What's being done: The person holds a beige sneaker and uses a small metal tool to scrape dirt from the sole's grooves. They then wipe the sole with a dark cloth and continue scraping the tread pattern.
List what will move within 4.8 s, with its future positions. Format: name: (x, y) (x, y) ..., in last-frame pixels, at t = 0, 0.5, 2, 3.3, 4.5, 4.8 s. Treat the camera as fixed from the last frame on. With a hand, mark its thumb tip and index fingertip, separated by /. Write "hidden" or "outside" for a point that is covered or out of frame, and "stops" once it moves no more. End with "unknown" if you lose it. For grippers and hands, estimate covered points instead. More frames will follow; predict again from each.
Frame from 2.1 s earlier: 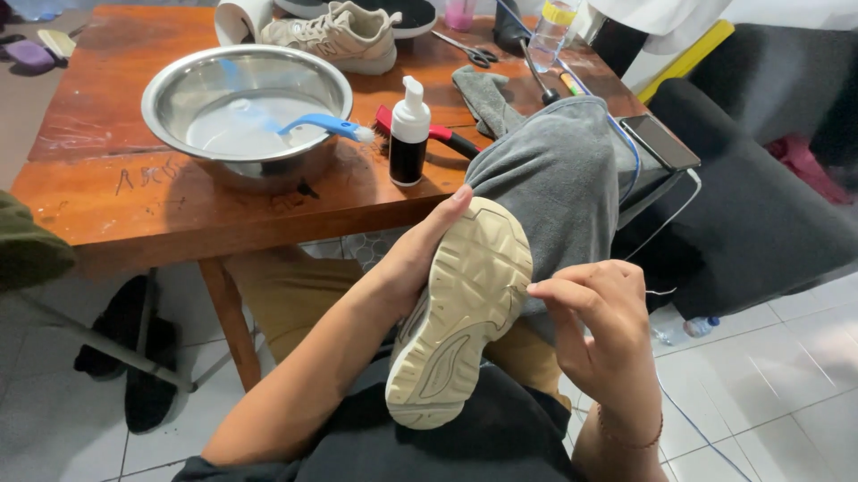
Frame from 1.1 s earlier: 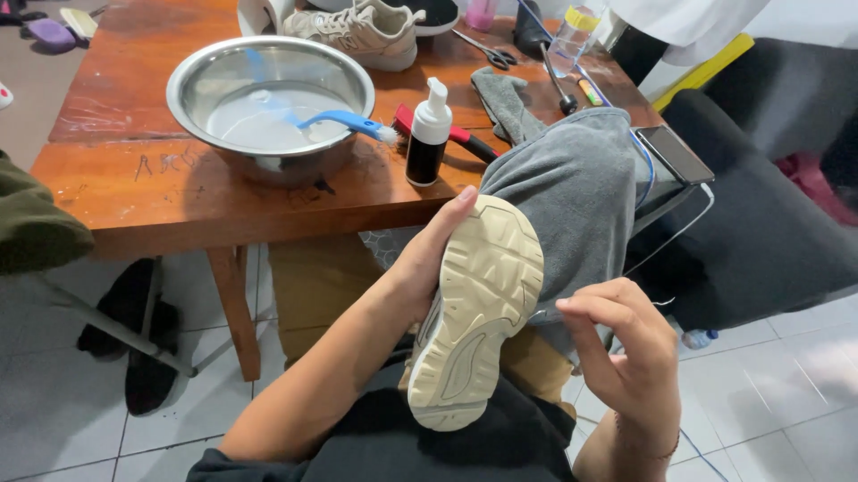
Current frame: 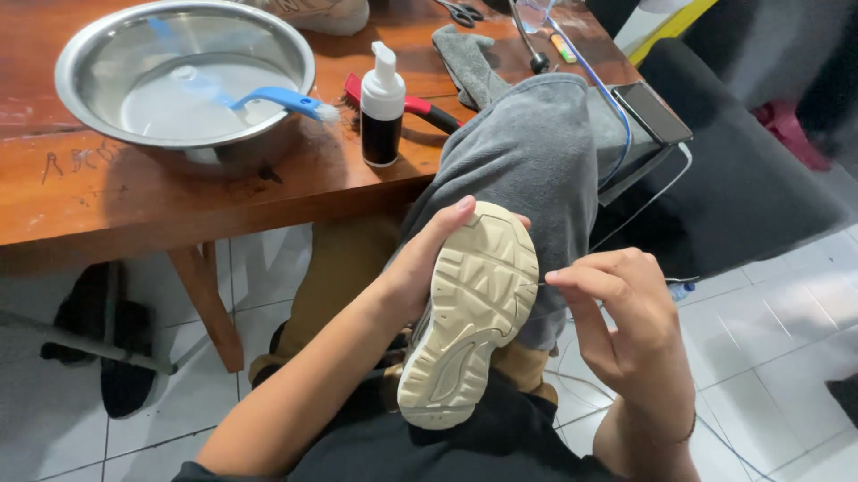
small metal pick tool: (590, 281) (587, 307) (580, 265) (559, 314) stops
left hand: (473, 199)/(528, 226) (473, 203)/(531, 221) (474, 221)/(529, 249) (432, 205)/(479, 242) (431, 207)/(494, 233) (431, 207)/(494, 234)
right hand: (567, 280)/(553, 277) (575, 302)/(554, 308) (578, 254)/(555, 263) (546, 304)/(521, 326) stops

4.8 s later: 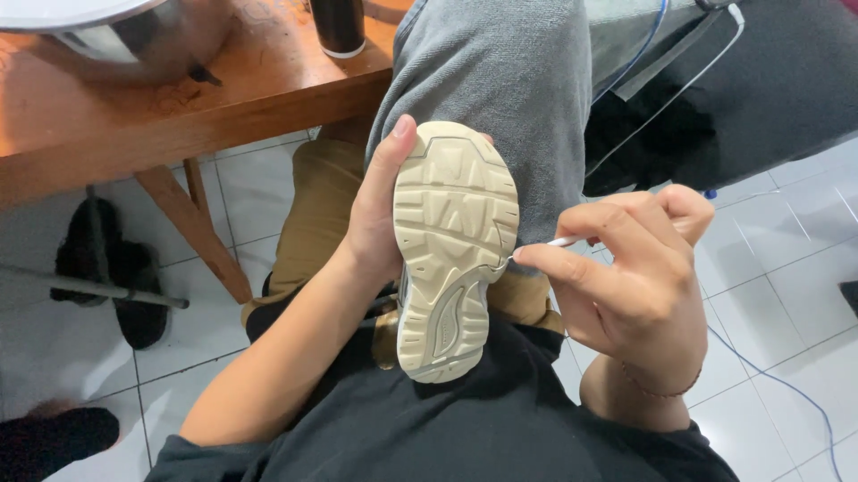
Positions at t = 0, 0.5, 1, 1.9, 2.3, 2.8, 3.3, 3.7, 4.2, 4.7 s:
beige sneaker: (452, 250) (455, 251) (454, 251) (335, 215) (320, 214) (322, 220) stops
small metal pick tool: (563, 242) (567, 238) (559, 240) (425, 233) (398, 227) (397, 229) (398, 230) (398, 231) (399, 227) (394, 233)
left hand: (405, 116)/(487, 147) (408, 121)/(488, 149) (411, 122)/(489, 147) (243, 113)/(333, 111) (216, 115)/(289, 104) (219, 127)/(289, 116) (224, 129)/(294, 119) stops
right hand: (551, 231)/(519, 258) (560, 225)/(524, 256) (544, 232)/(512, 259) (419, 247)/(399, 232) (392, 235)/(375, 218) (393, 232)/(372, 220) (393, 232)/(373, 221) (390, 236)/(372, 224) (395, 232)/(376, 220) (390, 236)/(368, 226)

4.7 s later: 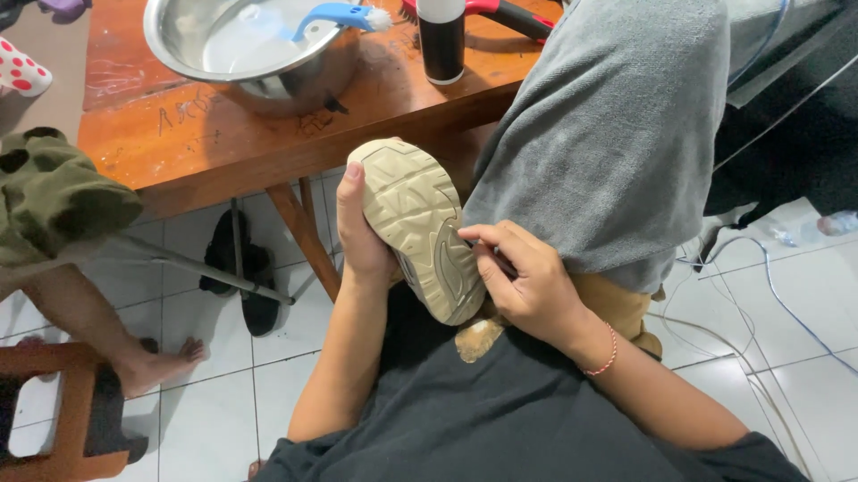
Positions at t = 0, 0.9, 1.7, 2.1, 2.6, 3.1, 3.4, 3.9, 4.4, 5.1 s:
small metal pick tool: (483, 244) (479, 257) (458, 272) (458, 271) (459, 270) (473, 255) (467, 260) (464, 277) (477, 261) (482, 248)
left hand: (351, 155)/(403, 147) (348, 153)/(399, 143) (364, 156)/(408, 146) (369, 156)/(413, 149) (371, 156)/(412, 150) (357, 157)/(404, 145) stops
right hand: (479, 246)/(459, 236) (476, 257)/(454, 248) (463, 270)/(437, 265) (463, 270)/(436, 263) (465, 270)/(438, 262) (475, 257)/(450, 248) (471, 262)/(446, 254) (472, 276)/(448, 271) (481, 265)/(458, 255) (483, 252)/(461, 243)

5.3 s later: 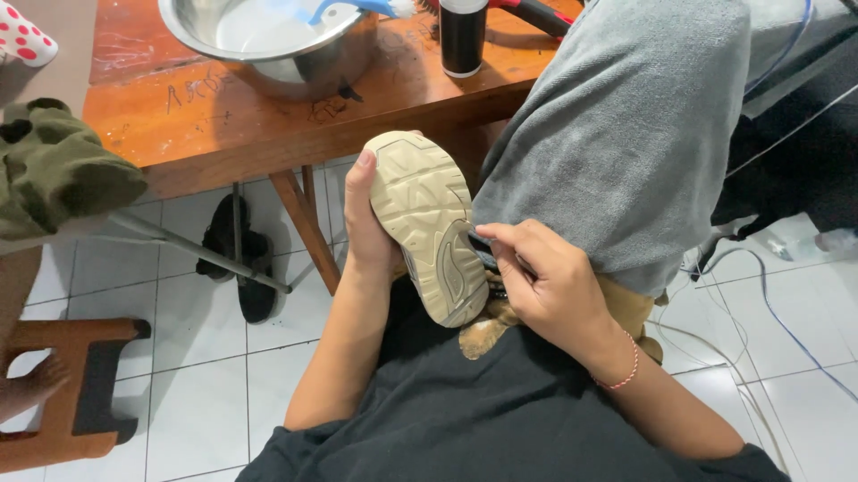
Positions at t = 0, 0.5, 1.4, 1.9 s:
left hand: (364, 142)/(419, 139) (369, 139)/(423, 135) (384, 159)/(441, 130) (387, 163)/(442, 146)
right hand: (499, 241)/(477, 233) (497, 244)/(477, 234) (511, 237)/(487, 223) (517, 247)/(496, 226)

